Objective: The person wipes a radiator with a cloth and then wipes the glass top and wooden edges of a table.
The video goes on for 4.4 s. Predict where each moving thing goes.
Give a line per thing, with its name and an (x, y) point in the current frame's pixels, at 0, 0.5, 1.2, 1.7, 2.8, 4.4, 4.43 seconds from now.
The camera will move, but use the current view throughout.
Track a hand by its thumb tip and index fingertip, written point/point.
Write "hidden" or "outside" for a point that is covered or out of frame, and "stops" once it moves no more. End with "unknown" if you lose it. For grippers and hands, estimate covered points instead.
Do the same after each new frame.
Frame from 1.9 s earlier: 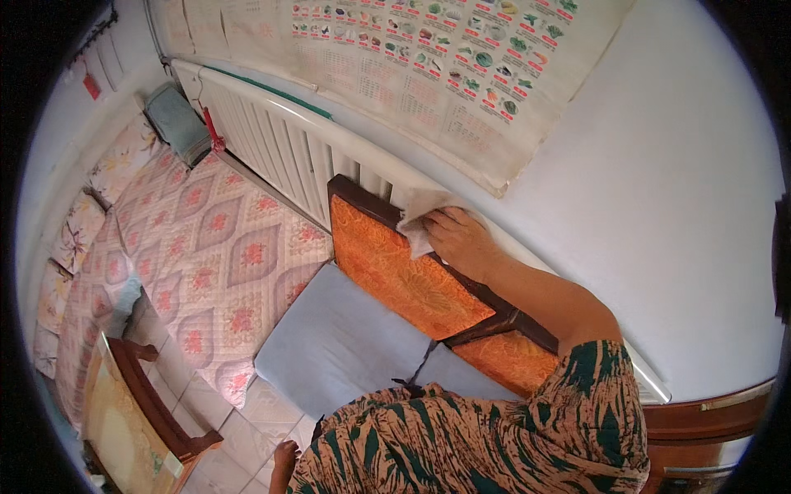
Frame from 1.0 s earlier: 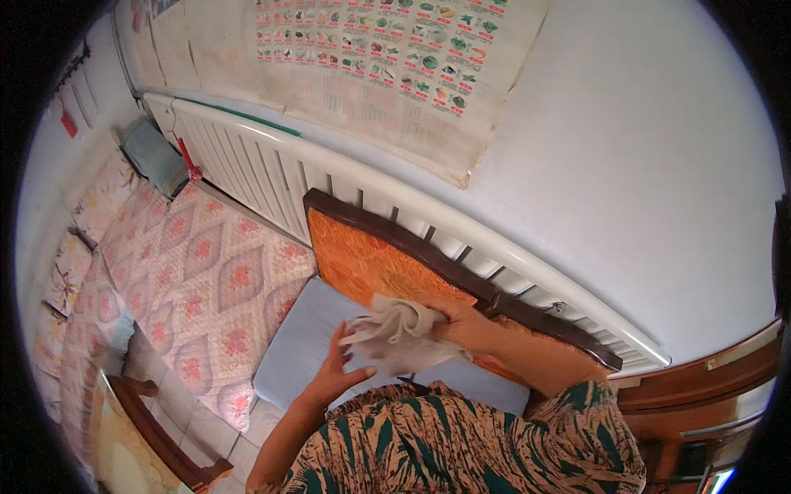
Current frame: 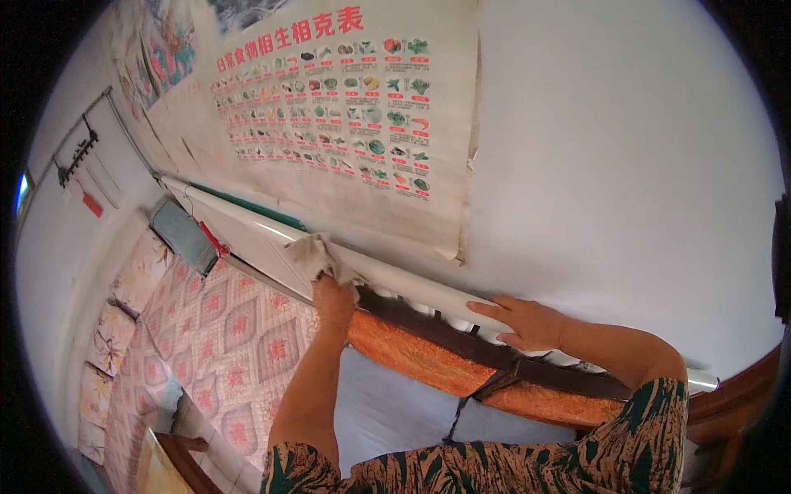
beige cleaning cloth: (321, 262) (313, 256) (341, 277) (348, 302) (308, 285) (365, 305) (360, 304)
left hand: (347, 283)/(335, 279) (332, 282)/(319, 276) (349, 301)/(343, 283) (370, 332)/(358, 318) (317, 299)/(309, 287) (381, 335)/(372, 320) (373, 331)/(362, 317)

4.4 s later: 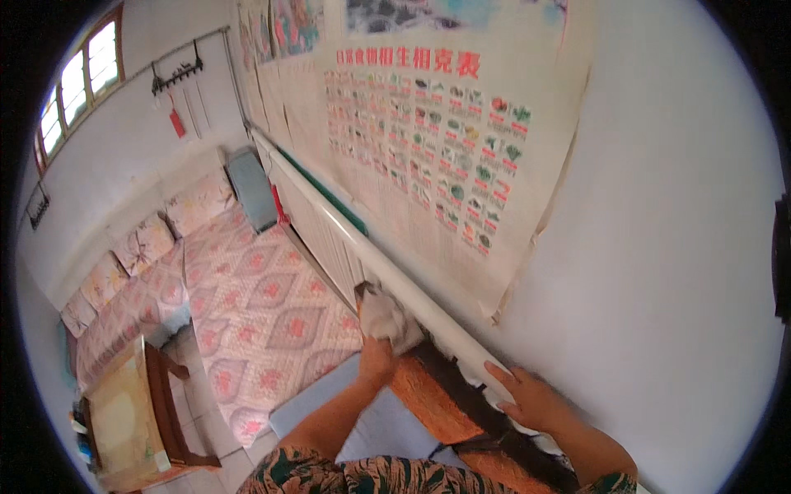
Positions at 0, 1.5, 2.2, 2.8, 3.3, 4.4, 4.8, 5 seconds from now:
beige cleaning cloth: (388, 319) (342, 300) (417, 360) (405, 438) (442, 387) (443, 333) (424, 279) (385, 263)
left hand: (388, 348)/(384, 332) (347, 297)/(349, 296) (427, 396)/(437, 381) (400, 425)/(414, 426) (351, 421)/(359, 416) (289, 469)/(291, 467) (291, 474)/(292, 472) (290, 485)/(291, 484)
right hand: (499, 404)/(488, 361) (503, 405)/(491, 362) (499, 404)/(488, 361) (401, 451)/(437, 403) (465, 416)/(455, 389) (443, 374)/(445, 332) (415, 309)/(414, 279) (367, 298)/(365, 272)

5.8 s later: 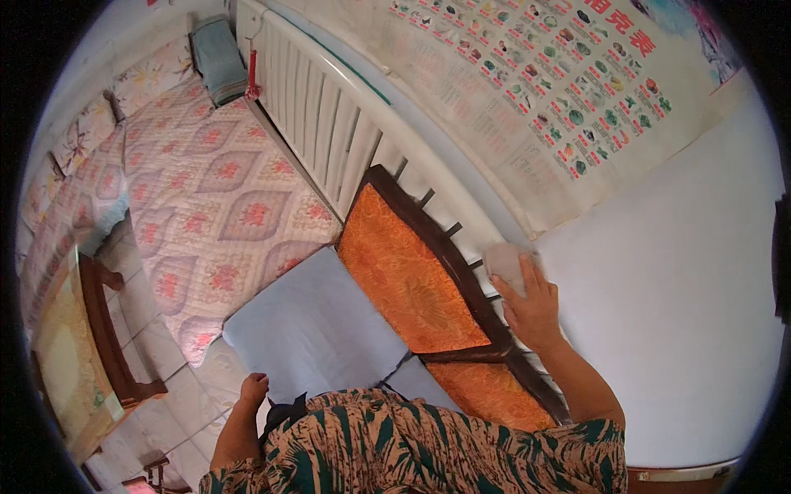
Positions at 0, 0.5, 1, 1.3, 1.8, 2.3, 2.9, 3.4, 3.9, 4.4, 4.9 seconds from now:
beige cleaning cloth: (507, 264) (462, 196) (425, 145) (406, 122) (439, 150) (428, 150) (417, 139) (388, 111) (397, 115) (400, 123) (390, 117)
left hand: (270, 382)/(269, 376) (269, 390)/(271, 389) (279, 431)/(278, 432) (270, 434)/(270, 433) (253, 428)/(253, 428) (256, 408)/(256, 406) (210, 316)/(210, 313) (197, 262)/(199, 257) (329, 70)/(335, 60) (354, 65)/(344, 73) (350, 64)/(344, 72)
right hand: (510, 303)/(499, 276) (445, 221)/(440, 196) (432, 175)/(418, 157) (408, 150)/(393, 134) (453, 171)/(439, 146) (444, 169)/(426, 143) (425, 166)/(413, 128) (388, 138)/(384, 100) (390, 137)/(405, 103) (391, 141)/(412, 116) (386, 144)/(405, 108)

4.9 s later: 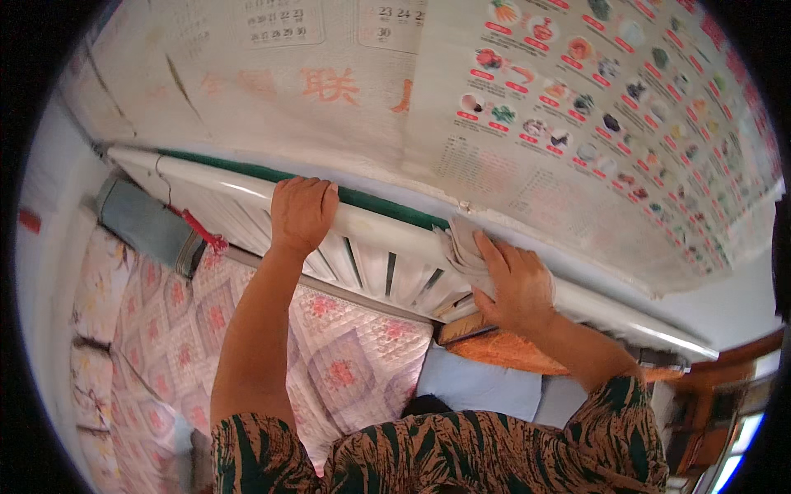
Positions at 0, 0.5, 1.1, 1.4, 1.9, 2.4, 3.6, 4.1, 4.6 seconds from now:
beige cleaning cloth: (465, 251) (466, 255) (525, 279) (486, 264) (334, 214) (513, 277) (434, 248) (290, 206) (251, 187)
left hand: (332, 185)/(326, 196) (328, 189)/(323, 199) (326, 186)/(314, 193) (305, 175)/(295, 185) (300, 174)/(288, 185) (302, 178)/(292, 190) (306, 178)/(301, 189) (356, 234)/(342, 189) (267, 186)/(253, 165)
right hand: (482, 290)/(483, 234) (484, 293)/(481, 241) (534, 316)/(546, 259) (497, 299)/(508, 245) (373, 246)/(372, 206) (517, 310)/(531, 257) (456, 278)/(464, 231) (347, 239)/(341, 195) (403, 251)/(399, 205)

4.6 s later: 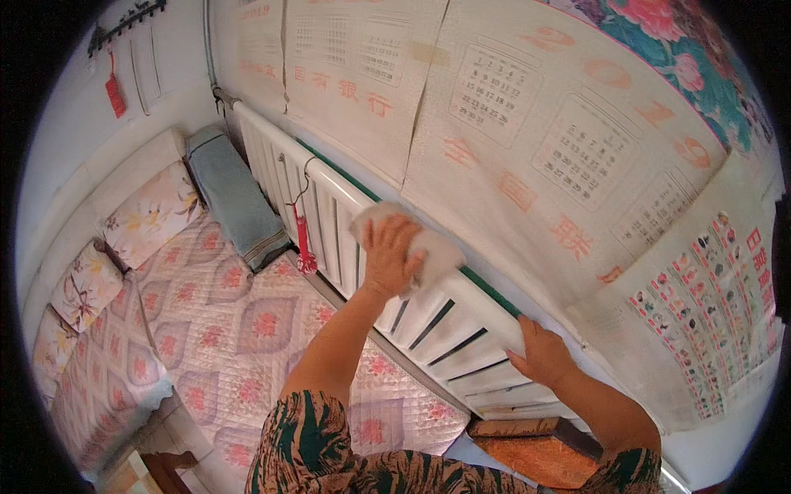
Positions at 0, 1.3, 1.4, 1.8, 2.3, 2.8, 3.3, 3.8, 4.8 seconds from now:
beige cleaning cloth: (405, 245) (392, 241) (383, 237) (348, 216) (346, 226) (321, 242) (325, 281) (335, 291) (354, 301)
left hand: (422, 253)/(416, 227) (424, 261)/(387, 259) (409, 248)/(377, 248) (351, 222)/(334, 216) (366, 241)/(344, 225) (322, 232)/(325, 226) (322, 266)/(330, 265) (333, 282)/(334, 277) (367, 305)/(355, 296)
right hand: (510, 355)/(523, 319) (509, 355)/(523, 323) (510, 355)/(525, 324) (507, 354)/(520, 319) (516, 356)/(528, 324) (526, 369)/(537, 334) (537, 375)/(544, 342) (528, 376)/(538, 339) (521, 361)/(531, 325)

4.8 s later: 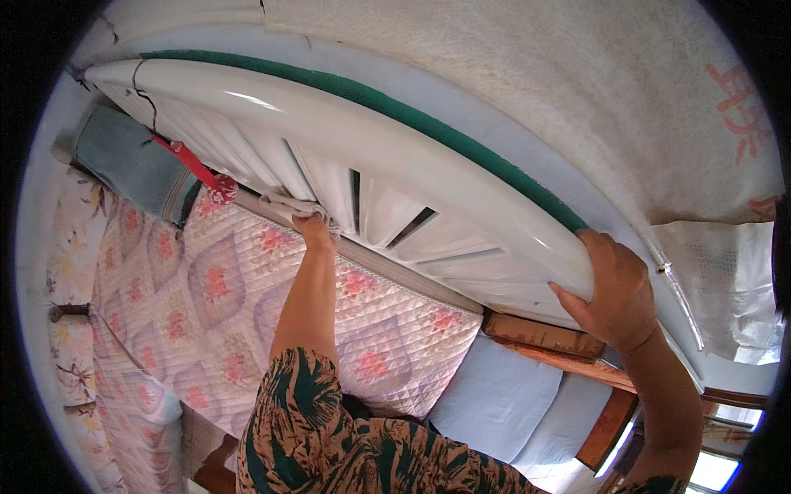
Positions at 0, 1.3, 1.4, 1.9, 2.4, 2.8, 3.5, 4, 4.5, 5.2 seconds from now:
beige cleaning cloth: (299, 209) (381, 252) (389, 260) (445, 283) (474, 271) (455, 278) (451, 291) (471, 338) (402, 383) hidden
left hand: (316, 208)/(299, 201) (399, 249)/(389, 241) (403, 257)/(396, 248) (447, 279)/(445, 265) (466, 271)/(479, 248) (447, 265)/(451, 252) (458, 291)/(457, 285) (462, 324)/(469, 324) (401, 385)/(406, 373) (354, 329)/(338, 305)
right hand: (561, 287)/(580, 234) (555, 282)/(577, 235) (556, 284)/(577, 236) (557, 284)/(580, 242) (560, 268)/(575, 242) (561, 259)/(568, 236) (574, 279)/(588, 238) (563, 256)/(590, 218) (411, 380)/(411, 364) (464, 303)/(455, 282)

